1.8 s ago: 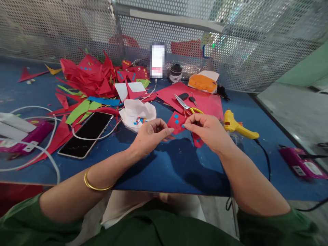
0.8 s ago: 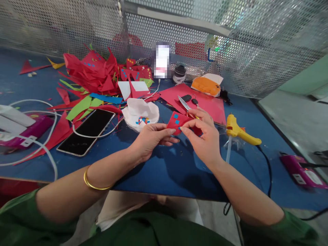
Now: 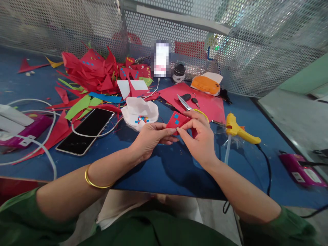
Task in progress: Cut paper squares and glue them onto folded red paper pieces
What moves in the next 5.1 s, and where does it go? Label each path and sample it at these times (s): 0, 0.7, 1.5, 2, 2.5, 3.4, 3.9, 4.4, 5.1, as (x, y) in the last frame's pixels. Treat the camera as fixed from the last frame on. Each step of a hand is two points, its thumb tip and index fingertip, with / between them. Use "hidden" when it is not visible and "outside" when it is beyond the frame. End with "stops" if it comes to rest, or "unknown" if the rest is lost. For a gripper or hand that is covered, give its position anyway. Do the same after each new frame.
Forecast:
red paper cutout with blue squares: (182, 121) (183, 125) (182, 124) (179, 122) (179, 122) (181, 128) (182, 127) (187, 118) (178, 106)
left hand: (179, 129)/(176, 132) (180, 132)/(178, 132) (177, 125)/(173, 132) (178, 127)/(176, 134) (177, 127)/(177, 134) (179, 127)/(177, 131) (180, 129)/(177, 133) (174, 118)/(172, 121) (164, 111)/(163, 114)
right hand: (180, 127)/(181, 132) (185, 126)/(185, 121) (185, 124)/(185, 118) (180, 128)/(177, 129) (178, 128)/(177, 131) (183, 126)/(184, 120) (183, 125)/(184, 119) (246, 102)/(210, 104) (190, 119)/(196, 109)

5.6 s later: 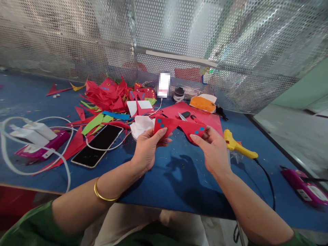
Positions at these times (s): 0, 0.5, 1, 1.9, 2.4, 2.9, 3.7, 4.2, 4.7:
red paper cutout with blue squares: (179, 125) (181, 125) (181, 126) (119, 85) (122, 88) (140, 91) (140, 91) (151, 90) (138, 89)
left hand: (169, 127)/(167, 130) (169, 127)/(168, 129) (178, 133)/(176, 124) (115, 81)/(118, 79) (120, 73)/(117, 68) (133, 62)/(130, 66) (186, 159)/(182, 160) (189, 166)/(183, 165) (180, 165)/(176, 167)
right hand: (190, 135)/(194, 128) (191, 134)/(196, 125) (194, 133)/(201, 120) (216, 130)/(214, 128) (206, 135)/(206, 133) (205, 136)/(204, 133) (182, 130)/(181, 123) (161, 96)/(161, 96) unknown

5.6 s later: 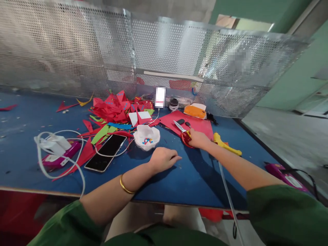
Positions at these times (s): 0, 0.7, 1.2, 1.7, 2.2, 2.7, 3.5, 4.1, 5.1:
plain red paper sheet: (177, 126) (177, 126) (175, 125) (187, 114) (195, 155) (179, 151) (182, 164) (176, 164) (175, 160)
scissors with red and yellow handles: (184, 133) (194, 128) (196, 131) stops
left hand: (180, 158)/(175, 160) (178, 154)/(174, 159) (178, 154)/(173, 159) (177, 146)/(175, 152) (178, 134)/(176, 135) (169, 143)/(165, 139) (174, 165)/(175, 163) (165, 178)/(168, 171) (157, 173)/(158, 175)
right hand: (188, 141)/(189, 133) (195, 130)/(199, 128) (179, 127)/(180, 123) (197, 115)/(198, 119) (215, 143)/(213, 143) (214, 143)/(215, 140) (192, 170)/(185, 166) (190, 182)/(185, 177) (191, 181)/(191, 181)

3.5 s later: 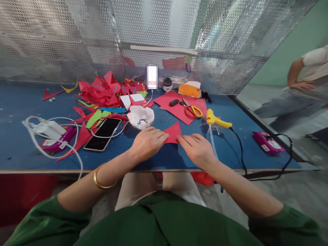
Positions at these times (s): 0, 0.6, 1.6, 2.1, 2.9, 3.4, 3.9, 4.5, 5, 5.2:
left hand: (166, 138)/(168, 137) (160, 151)/(162, 146) (152, 147)/(153, 149) (152, 146)/(152, 149) (154, 146)/(151, 149) (154, 146)/(156, 146) (164, 159)/(173, 151) (165, 161)/(172, 152) (155, 158)/(159, 151) (149, 158)/(153, 151)
right hand: (183, 141)/(177, 139) (183, 152)/(178, 149) (184, 152)/(184, 152) (183, 149)/(185, 152) (184, 150)/(186, 152) (184, 150)/(187, 153) (184, 150)/(187, 152) (174, 161)/(172, 150) (181, 163)/(179, 150) (183, 160)/(179, 151)

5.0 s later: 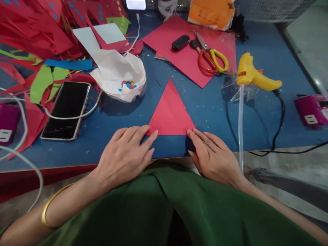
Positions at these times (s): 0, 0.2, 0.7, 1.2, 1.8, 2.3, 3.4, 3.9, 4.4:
plain red paper sheet: (170, 113) (170, 114) (169, 114) (189, 83) (164, 99) (167, 105) (175, 103) (171, 96) (171, 95)
left hand: (151, 147)/(156, 134) (142, 148)/(147, 135) (152, 134)/(156, 130) (186, 56)/(181, 64) (166, 69)/(163, 76) (170, 68)/(168, 77) (137, 44)/(162, 70) (173, 80)/(168, 80) (170, 80)/(165, 78)
right hand: (189, 150)/(186, 133) (191, 146)/(186, 134) (186, 134)/(182, 135) (213, 70)/(214, 85) (175, 63)/(182, 73) (171, 76)/(177, 86) (197, 89)/(211, 98) (203, 56)/(208, 53) unknown

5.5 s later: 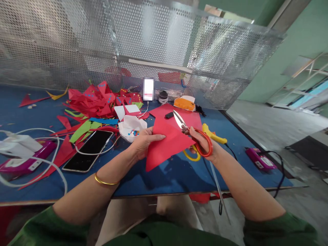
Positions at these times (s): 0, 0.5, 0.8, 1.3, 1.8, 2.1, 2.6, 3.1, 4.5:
plain red paper sheet: (167, 142) (167, 146) (166, 147) (166, 150) (163, 140) (163, 139) (164, 142) (164, 143) (152, 132)
scissors with red and yellow handles: (189, 134) (180, 132) (185, 131) (187, 130) (216, 137) (217, 154) (211, 152) (211, 150) (195, 133)
left hand: (167, 136)/(166, 131) (170, 140)/(170, 129) (170, 143)/(170, 137) (173, 147)/(171, 144) (167, 137)/(164, 131) (166, 136)/(163, 130) (170, 140)/(166, 135) (170, 142)/(166, 136) (158, 129)/(154, 126)
right hand: (188, 126)/(183, 133) (178, 132)/(176, 136) (178, 135)/(176, 133) (178, 135)/(178, 129) (238, 150)/(202, 139) (242, 166)/(204, 161) (234, 164)/(197, 161) (230, 164)/(197, 161) (206, 141)/(184, 147)

